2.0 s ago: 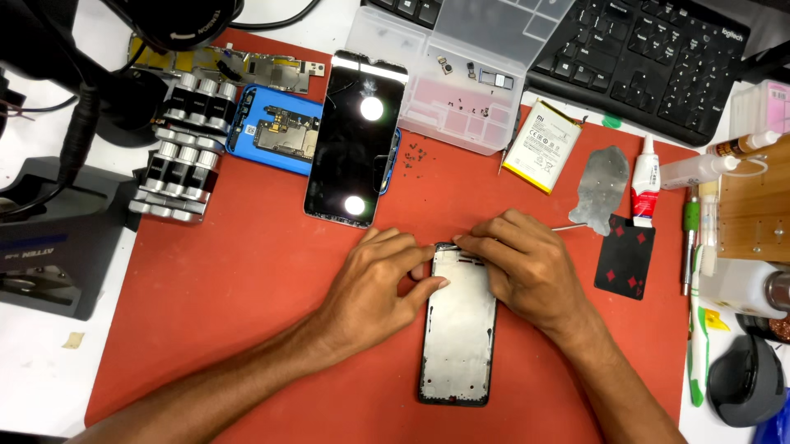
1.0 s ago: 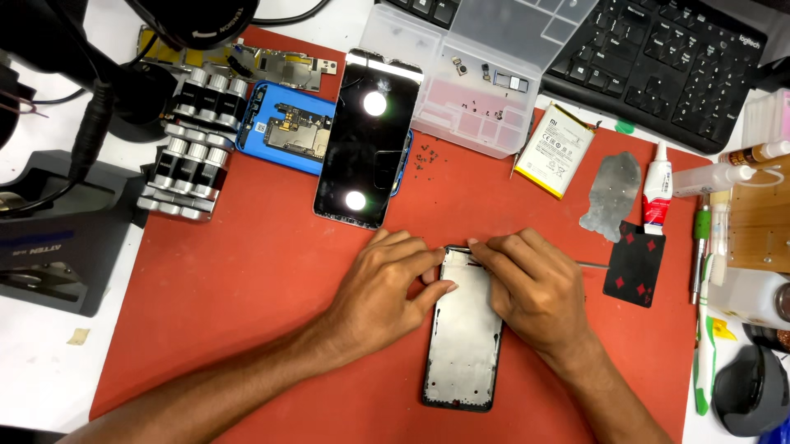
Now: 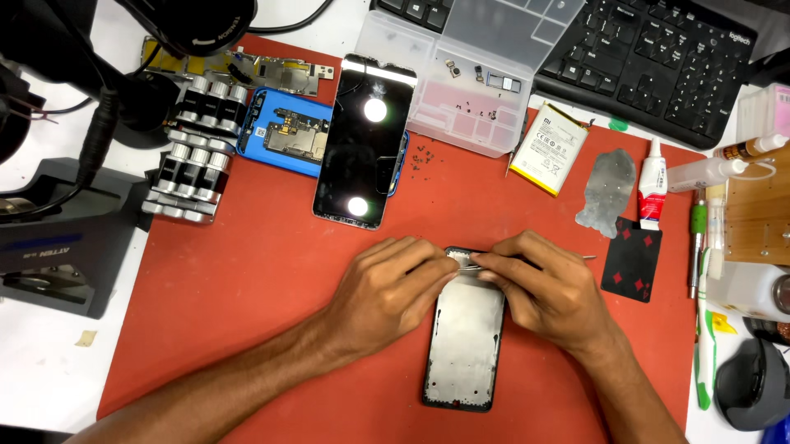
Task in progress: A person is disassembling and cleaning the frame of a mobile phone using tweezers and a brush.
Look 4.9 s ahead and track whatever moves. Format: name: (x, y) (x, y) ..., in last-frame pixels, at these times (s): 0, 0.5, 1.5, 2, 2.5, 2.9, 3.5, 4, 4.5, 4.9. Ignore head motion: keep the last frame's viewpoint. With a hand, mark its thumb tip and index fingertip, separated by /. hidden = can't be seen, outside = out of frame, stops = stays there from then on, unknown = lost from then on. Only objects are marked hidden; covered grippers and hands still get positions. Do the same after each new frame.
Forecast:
metal tweezers: (513, 260) (517, 251) (523, 256) (517, 265) (496, 259) (498, 259) (492, 253) (489, 259) (487, 259) (494, 255)
left hand: (449, 272)/(458, 269) (413, 201)/(418, 212) (426, 227)/(418, 212) (510, 369)/(433, 282) (506, 364)/(437, 289) (509, 366)/(437, 284) (510, 365)/(435, 285) (509, 364)/(438, 283) (510, 366)/(438, 288) (518, 376)/(436, 286)
right hand: (482, 263)/(478, 263) (518, 245)/(502, 240) (498, 253)/(499, 244) (494, 267)/(499, 255) (492, 259)/(494, 263) (491, 258)/(494, 252) (497, 252)/(497, 256) (488, 255)/(489, 255) (489, 253)/(489, 257) (502, 253)/(504, 260)

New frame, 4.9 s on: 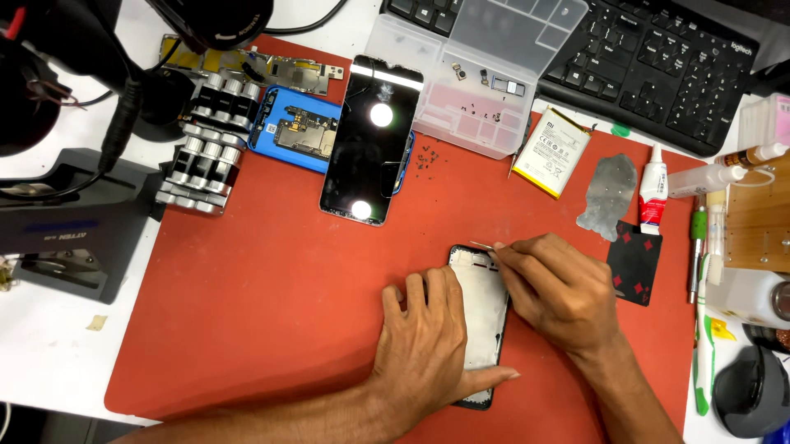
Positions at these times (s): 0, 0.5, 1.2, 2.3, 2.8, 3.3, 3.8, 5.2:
phone frame with silver plate and black rim: (475, 326) (462, 294) (443, 271) (441, 271) (443, 272) (443, 275) (441, 276) (448, 279)
metal tweezers: (492, 250) (522, 242) (548, 253) (515, 251) (498, 247) (522, 253) (501, 251) (508, 255)
left hand: (514, 372)/(435, 281) (431, 346)/(463, 257) (388, 320)/(400, 232) (384, 314)/(392, 244) (389, 314)/(400, 242) (390, 315)/(401, 242) (389, 315)/(398, 246) (398, 316)/(403, 252)
right hand: (500, 249)/(502, 256) (514, 237)/(518, 237) (535, 249)/(538, 247) (493, 241)/(494, 246) (479, 239)/(472, 245) (514, 245)/(503, 251) (501, 245)/(479, 251) (493, 246)/(491, 255)

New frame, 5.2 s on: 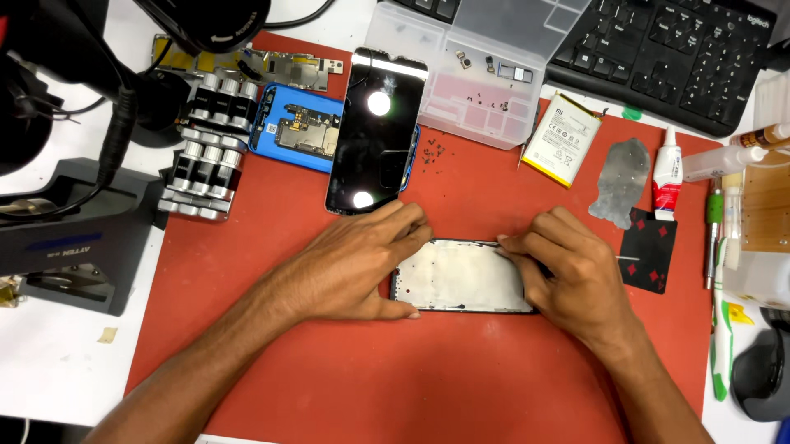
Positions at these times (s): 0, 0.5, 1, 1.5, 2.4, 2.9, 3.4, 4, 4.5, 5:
phone frame with silver plate and black rim: (464, 276) (473, 283) (483, 284) (471, 283) (467, 283) stops
metal tweezers: (525, 249) (502, 252) (510, 259) (486, 254) (493, 255) (484, 253) (478, 254) (490, 253) (476, 250) (479, 252)
left hand: (414, 315)/(417, 250) (427, 321)/(456, 241) (421, 320)/(410, 251) stops
right hand: (509, 241)/(508, 250) (485, 245)/(483, 251) (503, 249)/(502, 257) (488, 246)/(478, 253) (466, 248)/(461, 239) (461, 243)/(458, 251) (459, 249)/(458, 250) (466, 238)/(462, 250) (470, 237)/(459, 253) (477, 233)/(464, 249)

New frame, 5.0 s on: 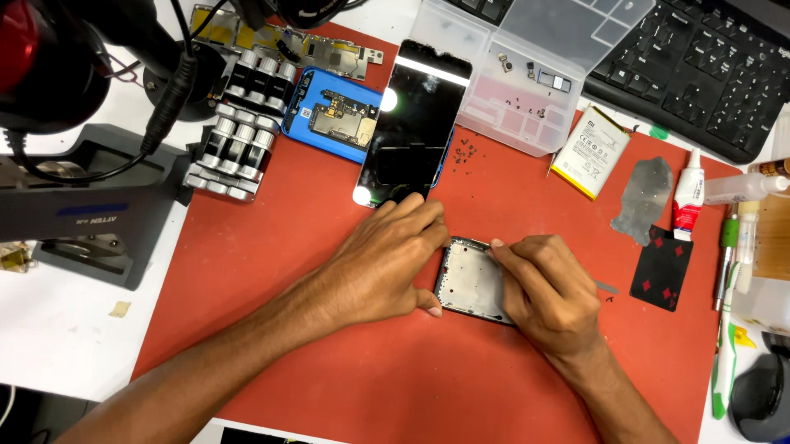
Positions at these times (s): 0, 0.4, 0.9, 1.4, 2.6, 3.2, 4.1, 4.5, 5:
metal tweezers: (510, 255) (516, 257) (502, 256) (518, 256) (511, 253) (509, 251) (516, 256) (503, 255) (494, 275)
right hand: (509, 236)/(495, 251) (495, 244)/(492, 250) (488, 243)/(485, 253) (499, 238)/(497, 246) (500, 235)/(492, 247) (485, 234)/(484, 247) (488, 244)/(489, 246) (485, 242)/(485, 250) (476, 262)/(476, 271)

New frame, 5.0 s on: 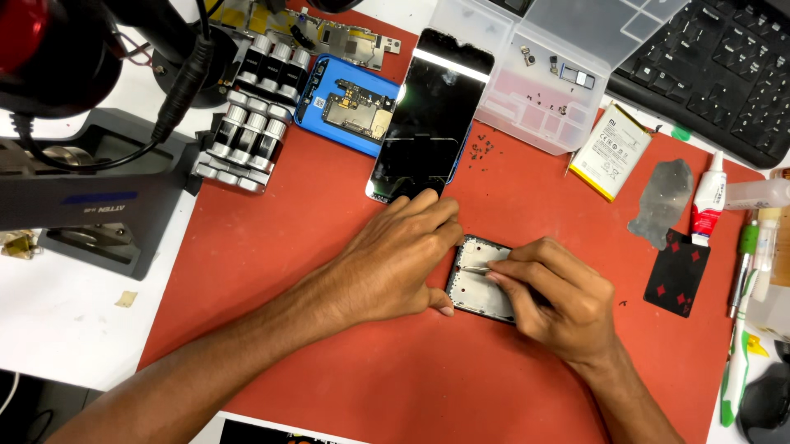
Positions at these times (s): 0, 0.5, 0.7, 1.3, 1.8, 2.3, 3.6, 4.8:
phone frame with silver plate and black rim: (492, 286) (493, 284) (494, 285) (496, 284) (495, 289) (515, 292) stops
metal tweezers: (509, 276) (522, 251) (515, 252) (511, 257) (503, 273) (519, 272) (567, 247) (601, 217)
left hand: (443, 315)/(450, 250) (443, 317)/(451, 248) (443, 317)/(451, 249) (444, 316)/(450, 251) (444, 314)/(451, 247) (488, 261)/(483, 268) (464, 193)/(434, 216) (500, 161)/(487, 144)
right hand: (491, 262)/(490, 271) (499, 238)/(498, 242) (500, 237)/(496, 246) (502, 246)/(499, 258) (496, 268)/(496, 274) (510, 264)/(508, 261) (573, 236)/(553, 237) (605, 203)/(587, 209)

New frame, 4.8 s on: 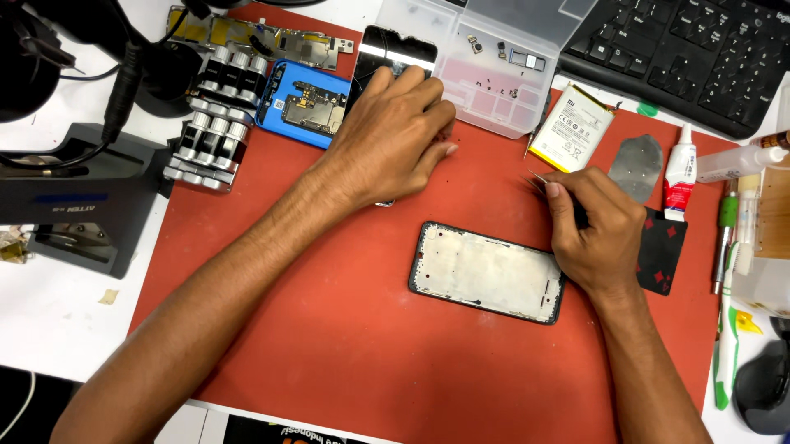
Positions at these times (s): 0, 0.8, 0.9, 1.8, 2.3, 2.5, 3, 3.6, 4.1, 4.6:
metal tweezers: (555, 192) (558, 206) (558, 210) (571, 240) (515, 286) (520, 290) (521, 296) (509, 292) stops
left hand: (454, 146)/(437, 129) (464, 280)/(455, 224) (463, 278)/(454, 233) (459, 256)/(466, 228) (453, 313)/(463, 207) (454, 299)/(453, 218) (442, 294)/(467, 221) stops
right hand: (557, 178)/(543, 186) (525, 213)/(534, 192) (523, 222)/(533, 197) (529, 270)/(529, 235) (506, 294)/(508, 283) (509, 296)/(516, 293) (508, 297)/(536, 312) (492, 290)/(519, 305) (507, 296)/(525, 307) (501, 296)/(530, 309)

